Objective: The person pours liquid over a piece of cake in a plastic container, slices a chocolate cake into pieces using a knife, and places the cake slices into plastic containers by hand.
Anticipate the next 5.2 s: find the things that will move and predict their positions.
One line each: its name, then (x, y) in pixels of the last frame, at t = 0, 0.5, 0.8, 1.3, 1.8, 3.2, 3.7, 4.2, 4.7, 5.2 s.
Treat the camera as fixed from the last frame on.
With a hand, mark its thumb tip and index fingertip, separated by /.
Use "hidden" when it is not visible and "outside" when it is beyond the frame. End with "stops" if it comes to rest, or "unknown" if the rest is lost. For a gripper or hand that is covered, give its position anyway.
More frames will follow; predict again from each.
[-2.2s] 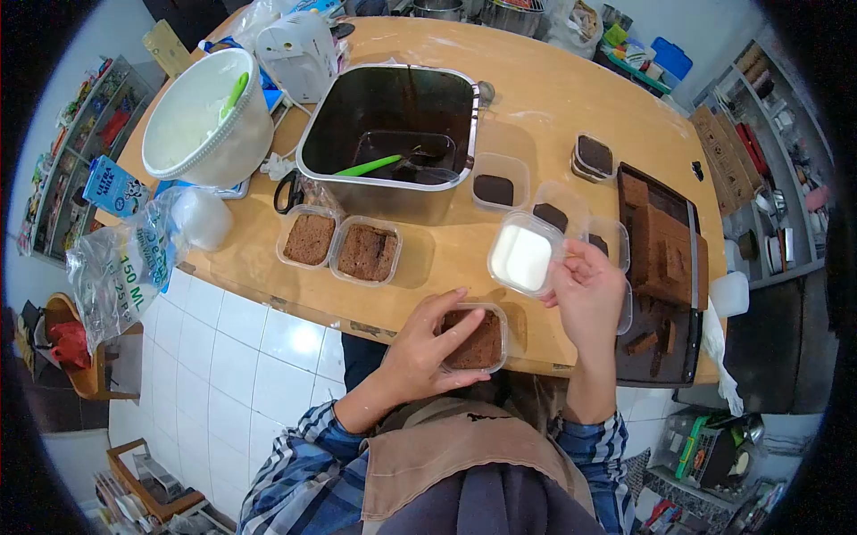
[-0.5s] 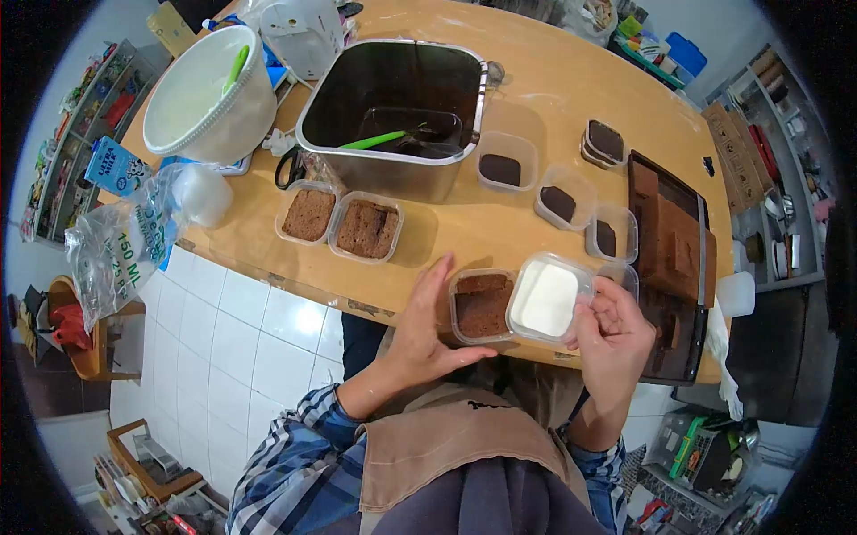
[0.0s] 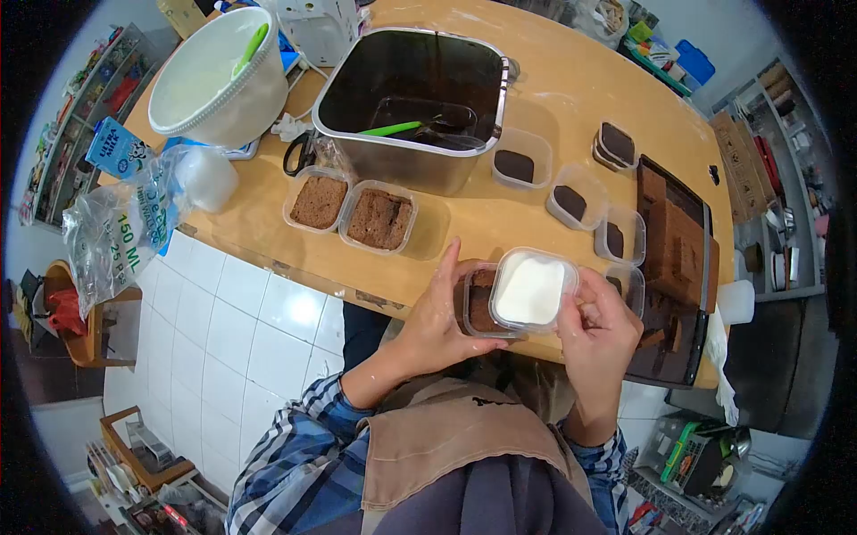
small plastic tub of milk: (532, 290) (532, 285) (529, 285) (529, 264) (543, 249) (552, 298) (556, 283) (547, 274) (558, 261) (573, 268)
plastic container with cake: (485, 301) (485, 302) (485, 301) (492, 303) (496, 301) (491, 300) (494, 301) (494, 300) (495, 302) (467, 261)
left hand: (501, 343)/(455, 235) (501, 346)/(462, 239) (500, 346)/(462, 240) (501, 346)/(461, 241) (500, 347)/(463, 240) (496, 347)/(463, 240) (498, 346)/(462, 243) (499, 347)/(465, 241) (499, 347)/(464, 243) (480, 293)/(429, 231)
right hand: (565, 302)/(578, 271) (565, 299)/(580, 268) (563, 299)/(579, 268) (565, 280)/(579, 247) (576, 265)/(590, 234) (580, 318)/(599, 288) (588, 303)/(604, 275) (578, 292)/(594, 265) (589, 276)/(604, 252) (597, 285)/(608, 262)

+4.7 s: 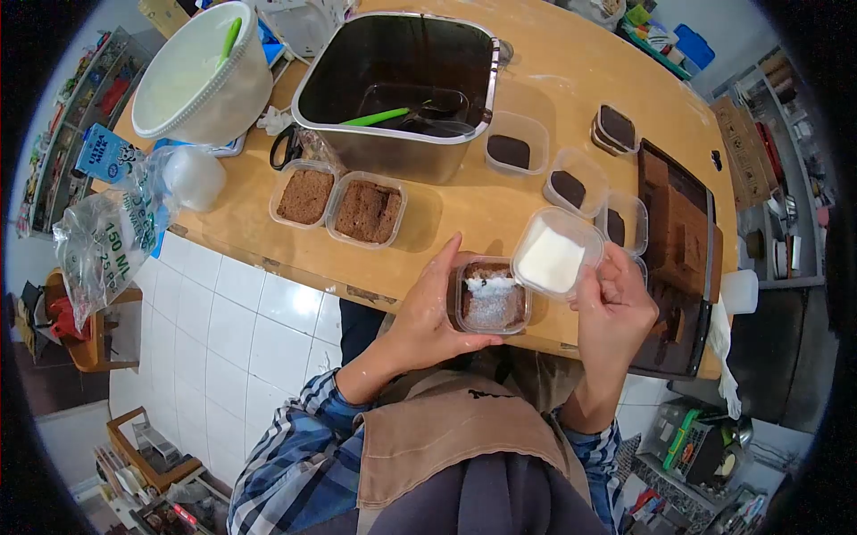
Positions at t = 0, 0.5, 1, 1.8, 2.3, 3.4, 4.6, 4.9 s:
small plastic tub of milk: (556, 254) (571, 261) (536, 268) (488, 233) stops
plastic container with cake: (490, 296) (460, 254) (443, 269) (235, 208) (248, 195) stops
long serrated knife with black handle: (710, 263) (710, 263) (710, 263) (710, 263) (710, 263) (707, 274) (740, 355) (732, 358)
left hand: (495, 342)/(456, 234) (474, 286)/(418, 223) (458, 303)/(393, 245) (256, 212)/(199, 219) (246, 243)/(182, 239) (594, 360)/(614, 336) (682, 275)/(700, 232) (688, 276)/(708, 232)
right hand: (589, 268)/(604, 243) (598, 277)/(609, 252) (563, 278)/(566, 255) (530, 285)/(547, 252) (524, 286)/(538, 250) (695, 338)/(711, 334) (689, 399)/(697, 399) (683, 399)/(691, 400)

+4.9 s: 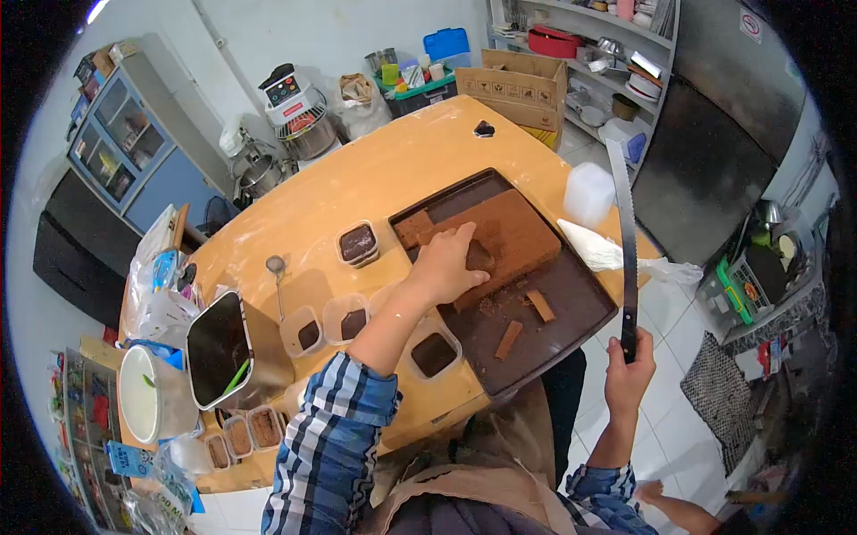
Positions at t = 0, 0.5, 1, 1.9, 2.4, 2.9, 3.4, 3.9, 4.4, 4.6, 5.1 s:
long serrated knife with black handle: (628, 251) (622, 253) (634, 254) (576, 282) (544, 321) (549, 359) (610, 333) (617, 310) (562, 366) (549, 365) (553, 377)
small square chocolate cake slice: (477, 255) (464, 206) (572, 277) (568, 297) stops
thin chocolate cake strip: (509, 340) (509, 340) (509, 340) (509, 340) (509, 340) (509, 340) (515, 329) (527, 320) (539, 310) stops
left hand: (484, 277)/(469, 224) (473, 211)/(444, 194) (571, 292)/(563, 249) (488, 336)/(462, 273) (488, 339)/(460, 277) (483, 339)/(461, 277) (513, 356)/(499, 327) (550, 325)/(536, 300) (462, 291)/(455, 259) (462, 298)/(456, 268) (462, 296)/(454, 268)
right hand: (615, 340)/(626, 330) (611, 340)/(620, 333) (616, 341)/(626, 333) (590, 373)/(599, 349) (584, 407)/(590, 369) (604, 437)/(608, 400) (639, 429)/(649, 393) (636, 412)/(648, 374) (608, 432)/(612, 400) (598, 427)/(600, 396) (600, 440)/(604, 408)

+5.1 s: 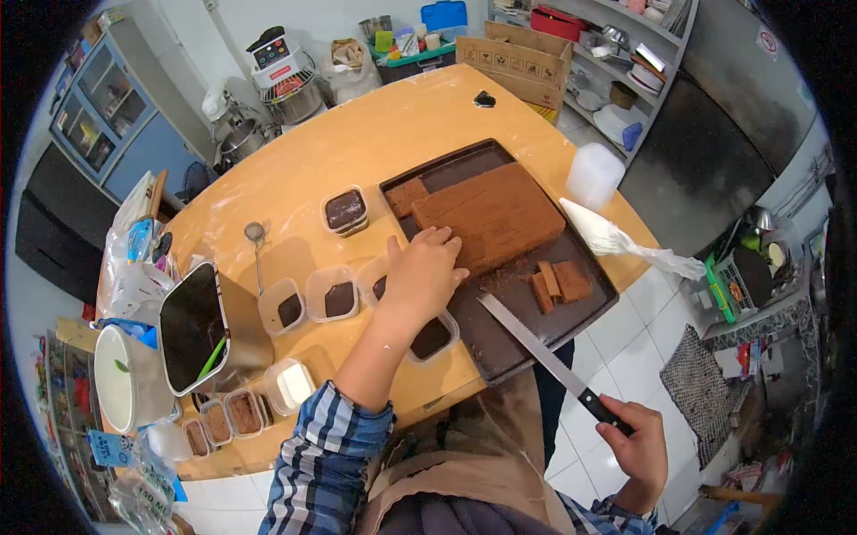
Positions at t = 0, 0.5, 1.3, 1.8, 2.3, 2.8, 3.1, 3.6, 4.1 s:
long serrated knife with black handle: (556, 365) (567, 357) (549, 363) (540, 357) (530, 352) (535, 350) (547, 366) (517, 354) (517, 354)
right hand: (600, 432)/(605, 399) (609, 428)/(613, 397) (601, 434)/(599, 407) (583, 422)/(587, 394) (572, 416)/(576, 389) (572, 411)/(576, 386) (587, 428)/(592, 400) (555, 419)/(560, 392) (547, 416)/(554, 391)

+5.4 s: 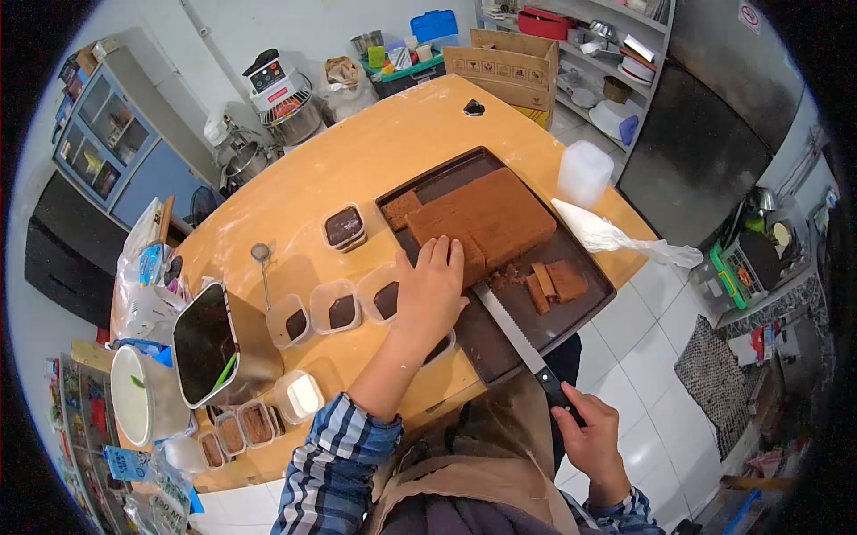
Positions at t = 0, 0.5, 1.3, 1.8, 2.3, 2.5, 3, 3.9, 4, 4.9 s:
long serrated knife with black handle: (526, 350) (538, 360) (614, 288) (603, 279) (588, 278) (613, 265) (575, 264) (536, 277) (530, 281) (556, 273)
thick chocolate cake block: (470, 262) (470, 264) (484, 292) (484, 320) (502, 319) (511, 327) (516, 334) (510, 363) (505, 358) (480, 343)
left hand: (460, 300)/(454, 242) (452, 283)/(459, 235) (452, 280)/(481, 271) (439, 288)/(487, 287) (451, 305)/(514, 293) (500, 323)/(511, 301) (505, 361)/(488, 313) (456, 374)/(496, 317) (455, 372)/(500, 315) (438, 325)/(494, 307)
right hand: (556, 413)/(563, 387) (576, 422)/(584, 395) (618, 400)/(610, 369) (585, 387)/(593, 368) (558, 387)/(566, 367) (556, 376)/(572, 347) (543, 353)/(546, 331) (555, 354)/(516, 337) (553, 351)/(516, 336) (545, 358)/(538, 351)

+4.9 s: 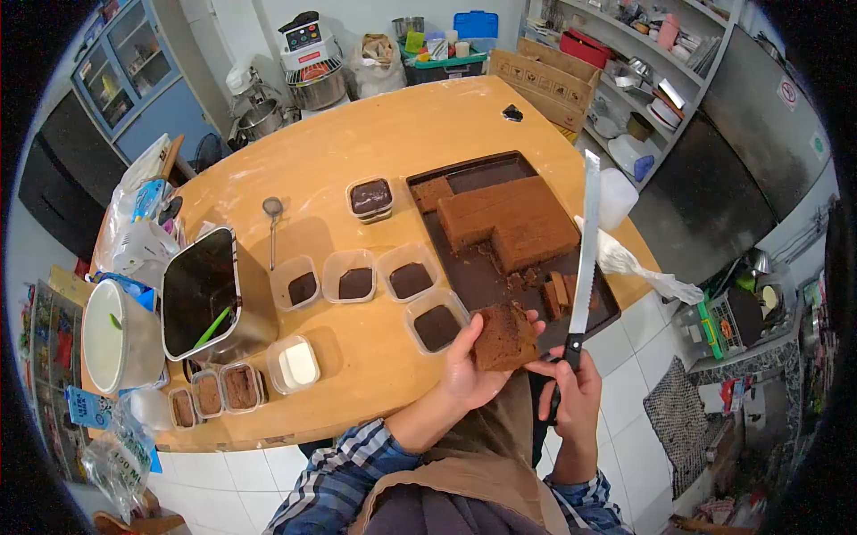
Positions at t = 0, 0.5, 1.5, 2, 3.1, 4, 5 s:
long serrated knife with black handle: (584, 284) (584, 282) (475, 236) (452, 210) (539, 339) (593, 307) (530, 326)
thick chocolate cake block: (505, 337) (510, 317) (321, 396) (329, 402) (495, 299) (488, 296) (490, 303)
plastic container with chocolate layer: (437, 322) (437, 322) (433, 325) (411, 294) (426, 281) stops
plastic container with chocolate layer: (407, 274) (407, 274) (407, 274) (392, 249) (409, 233) stops
left hand: (469, 312)/(522, 305) (500, 316)/(511, 288) (291, 407)/(319, 356) (306, 414)/(334, 367) (502, 301)/(484, 265) (464, 287)/(500, 268) (501, 301)/(478, 271)
right hand: (561, 361)/(554, 353) (566, 370)/(563, 363) (458, 347)/(482, 320) (438, 314)/(460, 290) (572, 426)/(584, 393) (593, 409)/(596, 390) (559, 406)/(572, 378)

